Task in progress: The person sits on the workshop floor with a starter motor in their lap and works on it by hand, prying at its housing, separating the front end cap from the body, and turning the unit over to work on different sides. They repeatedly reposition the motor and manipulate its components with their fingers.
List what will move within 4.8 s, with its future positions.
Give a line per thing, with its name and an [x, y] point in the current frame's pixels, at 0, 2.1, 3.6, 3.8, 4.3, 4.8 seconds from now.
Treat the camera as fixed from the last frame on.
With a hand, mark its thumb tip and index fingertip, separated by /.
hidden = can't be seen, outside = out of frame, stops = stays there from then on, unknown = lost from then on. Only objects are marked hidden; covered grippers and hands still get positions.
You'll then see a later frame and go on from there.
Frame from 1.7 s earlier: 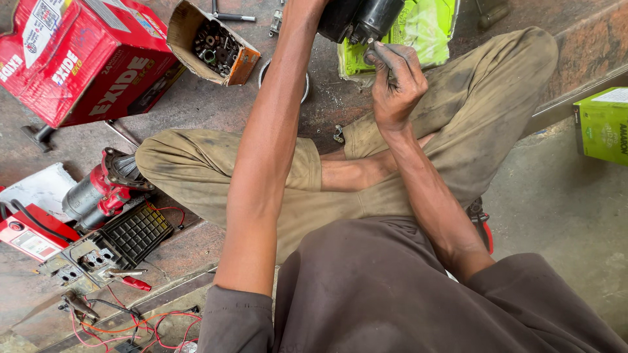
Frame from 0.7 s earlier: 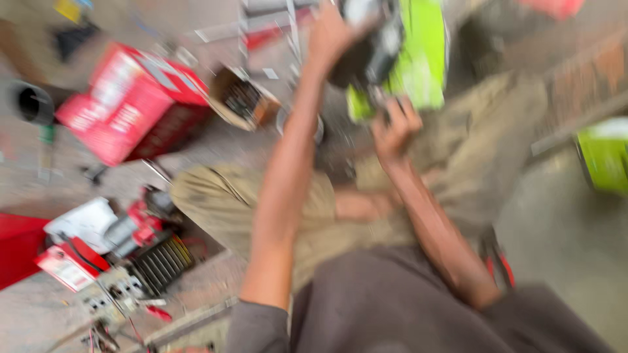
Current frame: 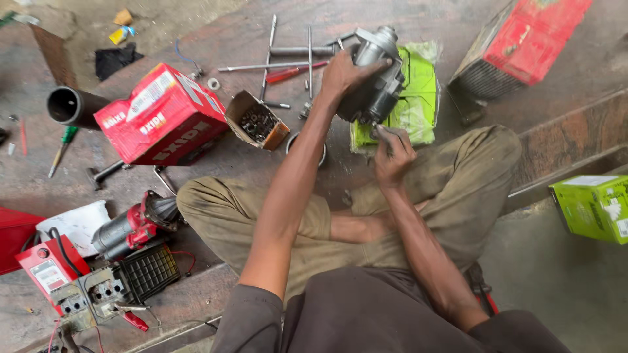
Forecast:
black and silver starter motor: [371, 76] [370, 88] [288, 150] [301, 160] [319, 194] [299, 140]
small dark hand tool: [381, 137] [382, 134] hidden hidden hidden [393, 153]
left hand: [388, 64]/[364, 45] [385, 64]/[365, 54] [306, 168]/[277, 125] [318, 172]/[293, 136] [309, 184]/[286, 176] [326, 154]/[289, 121]

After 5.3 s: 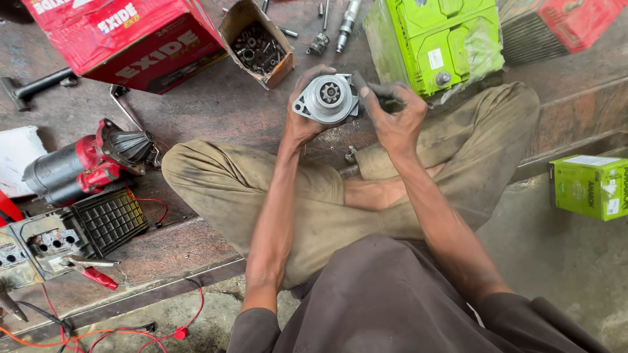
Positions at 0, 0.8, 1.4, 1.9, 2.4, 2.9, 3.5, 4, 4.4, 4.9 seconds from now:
small dark hand tool: [381, 99] [373, 81] [375, 71] [377, 113] [370, 84] [373, 112] [375, 92] [377, 98] [386, 104] [376, 88]
left hand: [352, 118]/[331, 71] [347, 113]/[329, 76] [349, 114]/[331, 78] [349, 113]/[330, 80] [349, 107]/[326, 70] [345, 110]/[322, 76] [350, 115]/[320, 76] [349, 118]/[318, 78] [345, 115]/[314, 74] [340, 113]/[310, 75]
right hand: [364, 84]/[369, 79] [356, 77]/[363, 84] [359, 83]/[371, 82] [362, 97]/[364, 85] [359, 90]/[363, 80] [356, 91]/[362, 86] [364, 87]/[369, 79] [365, 90]/[373, 85] [372, 94]/[376, 85] [367, 86]/[385, 80]

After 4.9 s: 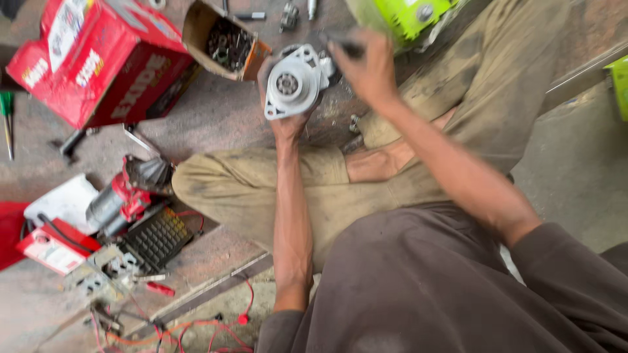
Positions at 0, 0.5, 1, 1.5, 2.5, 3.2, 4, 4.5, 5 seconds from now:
black and silver starter motor: [295, 84] [296, 78] [309, 64] [322, 58] [317, 59] [340, 60] [315, 74] [320, 74] [330, 67]
small dark hand tool: [346, 46] [355, 68] [373, 69] [323, 113] [320, 120] [390, 21] [338, 24] [356, 30] [337, 88]
left hand: [320, 85]/[275, 56] [313, 81]/[276, 52] [329, 84]/[300, 44] [336, 73]/[301, 38] [337, 72]/[295, 39] [356, 78]/[323, 33] [318, 84]/[317, 46] [327, 115]/[294, 37] [328, 109]/[300, 32]
right hand: [336, 48]/[354, 34] [339, 60]/[345, 55] [355, 78]/[353, 55] [305, 104]/[292, 93] [301, 110]/[299, 104] [406, 10]/outside [333, 39]/[325, 16] [347, 34]/[344, 19] [324, 83]/[317, 74]

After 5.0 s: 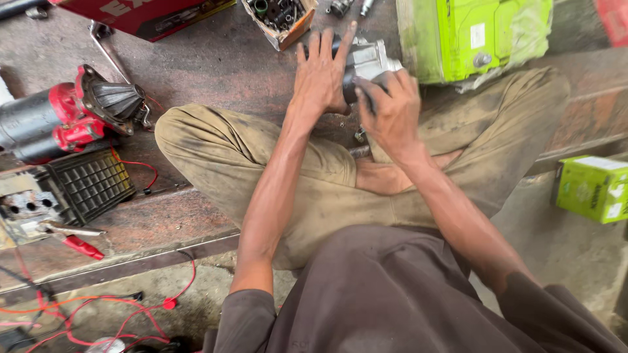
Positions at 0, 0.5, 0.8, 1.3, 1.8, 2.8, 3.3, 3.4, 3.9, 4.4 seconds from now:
black and silver starter motor: [361, 69] [361, 69] [358, 71] [364, 66] [363, 77] [361, 78] stops
small dark hand tool: [373, 92] [385, 88] [381, 85] [376, 105] [424, 89] [404, 90] [398, 65] [402, 82] [408, 94] [404, 66]
left hand: [339, 108]/[350, 22] [344, 110]/[353, 24] [346, 109]/[352, 23] [345, 110]/[354, 24] [342, 116]/[355, 25] [339, 116]/[352, 42] stops
right hand: [361, 82]/[360, 71] [380, 85]/[390, 80] [377, 85]/[383, 85] [370, 96]/[372, 85] [409, 84]/[413, 75] [400, 87]/[393, 70] [392, 76]/[394, 65] [392, 76]/[397, 67] [394, 71]/[402, 67] [391, 68]/[404, 68]

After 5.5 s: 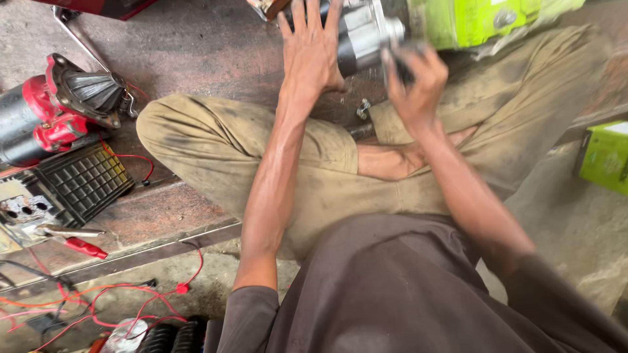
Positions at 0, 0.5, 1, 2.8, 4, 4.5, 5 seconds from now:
small dark hand tool: [400, 65] [389, 35] [389, 24] hidden hidden hidden outside
left hand: [340, 86]/outside [338, 80]/outside [343, 81]/outside [356, 80]/outside [353, 80]/outside [349, 78]/outside [346, 78]/outside
right hand: [388, 55]/[392, 45] [377, 39]/[378, 28] [379, 26]/[376, 18] unknown

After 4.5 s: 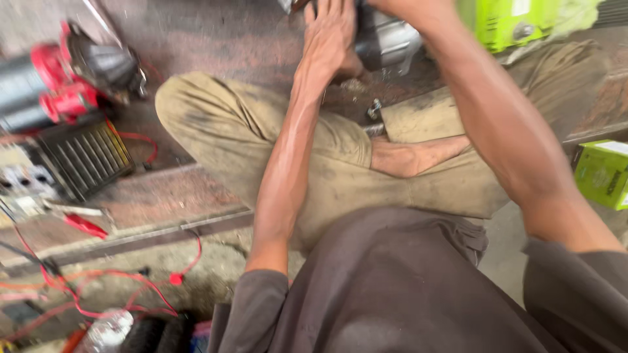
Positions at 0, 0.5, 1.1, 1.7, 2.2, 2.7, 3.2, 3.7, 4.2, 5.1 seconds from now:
black and silver starter motor: [381, 37] [375, 29] [367, 31] [375, 33] [374, 37] [374, 31] [370, 31] [357, 32] [362, 31] [344, 50]
small dark hand tool: hidden outside outside [396, 51] [414, 55] [396, 78] [400, 72] [410, 45] [407, 20] [401, 15]
left hand: [362, 78]/outside [359, 78]/outside [356, 80]/outside [360, 82]/outside [359, 81]/outside [356, 80]/outside [354, 79]/outside [347, 80]/outside [360, 78]/outside [335, 36]/[294, 30]

